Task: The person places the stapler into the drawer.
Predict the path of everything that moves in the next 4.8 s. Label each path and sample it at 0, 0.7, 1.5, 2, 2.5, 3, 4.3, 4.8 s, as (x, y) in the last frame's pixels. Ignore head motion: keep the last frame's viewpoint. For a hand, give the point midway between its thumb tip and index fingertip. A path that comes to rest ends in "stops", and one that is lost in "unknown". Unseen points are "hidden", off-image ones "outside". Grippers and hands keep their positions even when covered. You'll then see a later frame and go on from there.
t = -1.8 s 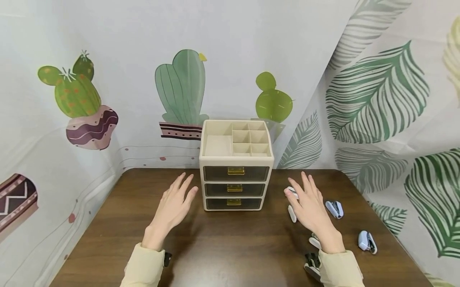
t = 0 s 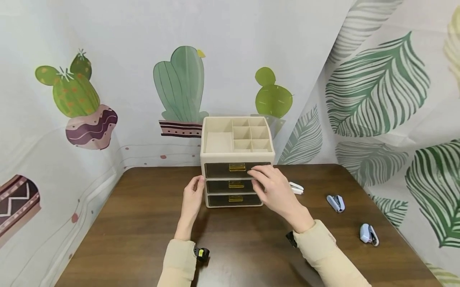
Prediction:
translucent gray drawer with gold handle: (237, 169) (237, 169) (238, 171) (239, 177) (239, 182) (240, 186) stops
right hand: (252, 176) (243, 170) (246, 172) (248, 181) (250, 189) (251, 196) (267, 210) (290, 219)

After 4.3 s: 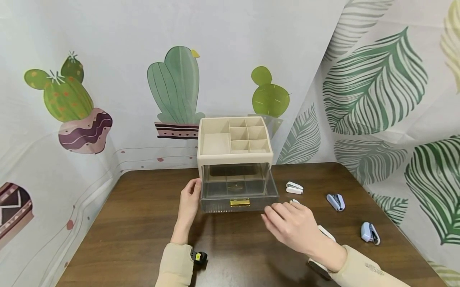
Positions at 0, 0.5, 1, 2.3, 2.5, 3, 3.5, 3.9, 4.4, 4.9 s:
pink and white mini stapler: (320, 267) (320, 267) (320, 267) (319, 236) (317, 227) (306, 188) (273, 169) (247, 173) (230, 184) (219, 184)
right hand: (265, 212) (289, 220) (311, 244) (314, 237) (312, 225) (304, 188) (272, 173) (247, 176) (232, 188) (223, 188)

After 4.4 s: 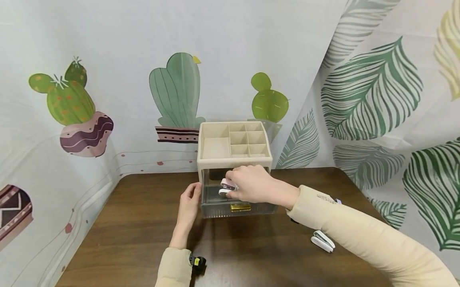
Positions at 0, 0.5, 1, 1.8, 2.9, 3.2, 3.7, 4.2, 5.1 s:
pink and white mini stapler: (229, 187) (219, 188) stops
right hand: (232, 192) (222, 191) (222, 192) (217, 189) (287, 165) (308, 184) (324, 205) (322, 231) (325, 233)

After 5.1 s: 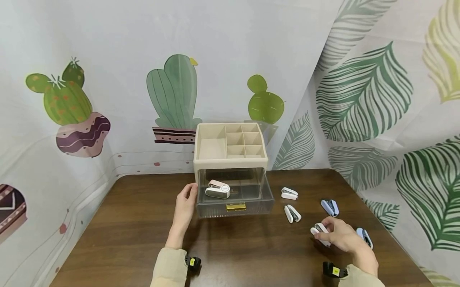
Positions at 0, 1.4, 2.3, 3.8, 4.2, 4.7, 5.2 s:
white mini stapler: (321, 234) (291, 177) (250, 176) (235, 186) stops
right hand: (320, 233) (288, 177) (250, 180) (234, 188) (230, 181) (258, 178) (292, 184)

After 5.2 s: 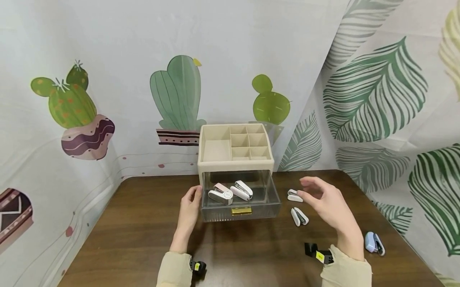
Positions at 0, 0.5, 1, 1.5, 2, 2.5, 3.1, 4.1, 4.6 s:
white mini stapler: (299, 217) (299, 217) (299, 217) (299, 217) (298, 216) (301, 213) (311, 200) (295, 188) (267, 182)
right hand: (300, 187) (303, 200) (303, 209) (298, 215) (298, 217) (301, 212) (309, 199) (294, 187) (266, 181)

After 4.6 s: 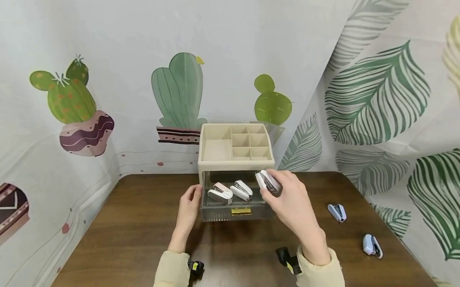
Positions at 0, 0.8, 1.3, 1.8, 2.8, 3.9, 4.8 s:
white mini stapler: (268, 183) (253, 182) (251, 185) (250, 186) (253, 188) stops
right hand: (267, 182) (256, 188) (255, 190) (252, 189) (248, 186) (244, 217) (243, 214)

